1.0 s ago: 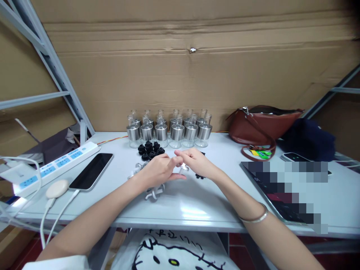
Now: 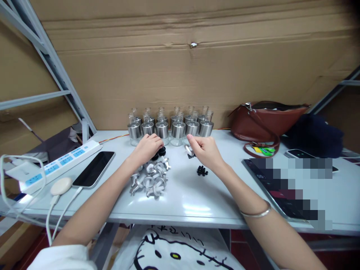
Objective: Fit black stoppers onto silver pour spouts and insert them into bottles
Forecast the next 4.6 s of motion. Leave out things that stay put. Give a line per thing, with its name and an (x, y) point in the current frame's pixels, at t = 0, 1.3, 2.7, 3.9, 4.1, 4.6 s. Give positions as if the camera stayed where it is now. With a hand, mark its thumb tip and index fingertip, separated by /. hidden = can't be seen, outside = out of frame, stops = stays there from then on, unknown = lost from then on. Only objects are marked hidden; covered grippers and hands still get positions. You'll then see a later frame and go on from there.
silver pour spout: (189, 150) (183, 149) (179, 148) (173, 141) (174, 142) (175, 144)
left hand: (162, 145)/(162, 148) (174, 143)/(168, 147) (176, 152)/(171, 147) (173, 147)/(166, 146) (176, 151)/(170, 147) (175, 151)/(170, 144)
right hand: (187, 135)/(201, 150) (187, 142)/(189, 151) (181, 146)/(182, 153) (177, 142)/(175, 139) (173, 147)/(170, 144) (175, 149)/(172, 147)

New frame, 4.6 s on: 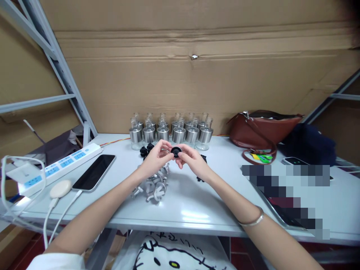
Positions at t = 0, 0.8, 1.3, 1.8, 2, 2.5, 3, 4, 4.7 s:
black ribbed stopper: (176, 151) (174, 158) (174, 158) (176, 149) (176, 150) (174, 155) (174, 158) (176, 161) (177, 161)
black spout flip cap: hidden hidden hidden hidden hidden hidden hidden (189, 151) (180, 145)
left hand: (177, 155)/(171, 149) (173, 165)/(170, 150) (175, 163)/(167, 152) (174, 152)/(169, 146) (176, 154)/(173, 147) (180, 162)/(177, 150) (175, 160)/(179, 156) (179, 165)/(181, 158) (179, 165)/(181, 158)
right hand: (176, 153)/(173, 151) (176, 164)/(173, 157) (175, 163)/(172, 156) (176, 153)/(176, 145) (176, 155)/(179, 149) (176, 157)/(180, 154) (206, 152)/(202, 153) (190, 152)/(191, 154) (183, 148)/(183, 148)

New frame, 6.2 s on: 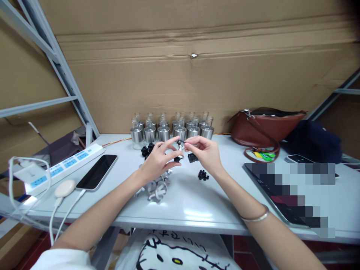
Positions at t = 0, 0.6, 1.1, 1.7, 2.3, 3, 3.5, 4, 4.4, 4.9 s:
silver pour spout: (181, 149) (180, 150) (180, 149) (180, 148) (178, 147) (175, 148) (174, 148) (179, 142) (192, 135) (202, 133)
glass bottle with steel sleeve: (137, 136) (137, 136) (137, 136) (137, 136) (137, 136) (137, 136) (137, 136) (137, 136) (136, 136) (129, 124)
left hand: (181, 163)/(182, 155) (180, 162)/(182, 155) (180, 161)/(182, 154) (179, 161)/(182, 152) (178, 162)/(180, 150) (179, 163)/(178, 153) (179, 162)/(178, 153) (168, 151)/(165, 133) (143, 137)/(130, 127) (144, 129)/(121, 118)
right hand: (184, 144)/(187, 145) (186, 142)/(188, 143) (187, 142)/(188, 142) (183, 144)/(186, 144) (180, 150)/(178, 143) (176, 158)/(177, 146) (176, 157)/(176, 148) (179, 151)/(173, 146) (188, 141)/(184, 137) (196, 136)/(200, 126)

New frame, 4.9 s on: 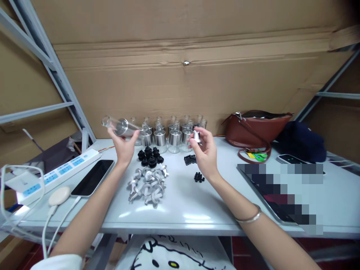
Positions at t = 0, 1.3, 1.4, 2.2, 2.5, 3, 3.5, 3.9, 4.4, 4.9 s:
silver pour spout: (196, 137) (189, 145) (189, 145) (188, 153) (186, 153) (187, 154) (187, 157) (186, 158) (126, 111) (126, 123)
black ribbed stopper: hidden (188, 157) (188, 157) (185, 162) (184, 163) hidden hidden hidden (129, 118) (127, 128)
black spout flip cap: hidden hidden hidden (189, 143) (185, 145) (185, 148) (185, 147) (185, 146) (120, 103) (124, 117)
glass bottle with steel sleeve: (125, 128) (184, 179) (184, 179) (182, 180) (182, 180) (182, 181) (182, 181) (181, 181) (139, 135) (131, 139)
left hand: (140, 133)/(117, 123) (190, 198)/(184, 168) (191, 198)/(186, 166) (191, 199)/(188, 158) (192, 199)/(187, 157) (191, 199)/(187, 157) (190, 198)/(187, 156) (191, 199)/(188, 162) (148, 135)/(134, 124) (136, 140)/(126, 131)
right hand: (191, 139)/(194, 129) (189, 163)/(182, 150) (190, 164)/(182, 150) (184, 167)/(181, 155) (182, 167)/(178, 158) (186, 165)/(179, 159) (180, 161)/(182, 144) (182, 166)/(191, 136) (186, 155)/(188, 139) (183, 154)/(181, 141)

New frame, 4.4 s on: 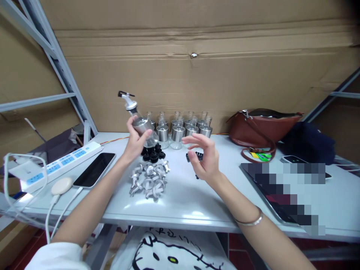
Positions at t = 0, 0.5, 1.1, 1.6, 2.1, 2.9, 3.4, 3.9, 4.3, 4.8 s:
silver pour spout: (129, 102) (128, 116) (133, 114) stops
black ribbed stopper: (133, 110) (129, 122) (134, 120) stops
black spout flip cap: (124, 94) (127, 110) (131, 109) stops
glass bottle with steel sleeve: (143, 127) (133, 133) (136, 133) stops
silver pour spout: hidden hidden hidden hidden hidden (172, 155) (175, 151) (179, 158) stops
left hand: (151, 130)/(136, 117) (138, 135)/(128, 125) (140, 136)/(131, 124) (146, 131)/(141, 119) (160, 152)/(161, 154) (168, 156)/(166, 156) (172, 156)/(168, 156) (178, 171)/(180, 164) stops
right hand: (189, 151)/(193, 135) (187, 150)/(185, 136) (183, 150)/(181, 137) (185, 148)/(181, 137) (181, 150)/(175, 149) (180, 151)/(177, 151) (180, 150)/(179, 152) (183, 157)/(180, 159) (203, 167)/(199, 169) (203, 166)/(198, 169)

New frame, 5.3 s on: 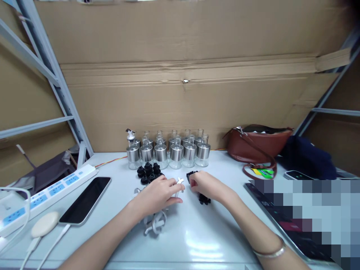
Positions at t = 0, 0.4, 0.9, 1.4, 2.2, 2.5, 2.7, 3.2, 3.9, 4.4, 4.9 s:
silver pour spout: (179, 184) (178, 183) (179, 180) (182, 181) (181, 186) (182, 183) (181, 185) (181, 185) (187, 174) (187, 171) (183, 159)
small black plug: hidden hidden (183, 175) (185, 175) (184, 182) (186, 180) (186, 181) (187, 182) hidden hidden hidden
black ribbed stopper: hidden hidden hidden hidden hidden hidden hidden hidden hidden (143, 172) (152, 163)
left hand: (181, 200)/(182, 191) (179, 201)/(181, 190) (181, 197)/(181, 188) (184, 193)/(183, 187) (178, 194)/(183, 196) (176, 191)/(184, 193) (174, 192)/(185, 195) (176, 192)/(186, 191) (147, 160)/(148, 162) (146, 163)/(146, 165) (152, 160)/(151, 163)
right hand: (197, 188)/(193, 189) (193, 191)/(190, 191) (180, 178)/(184, 175) (184, 178)/(187, 175) (184, 188)/(187, 182) (187, 180)/(177, 174) (188, 182)/(174, 179) (187, 183)/(179, 183) (185, 163)/(194, 171) (186, 160)/(194, 168) (187, 159)/(190, 161)

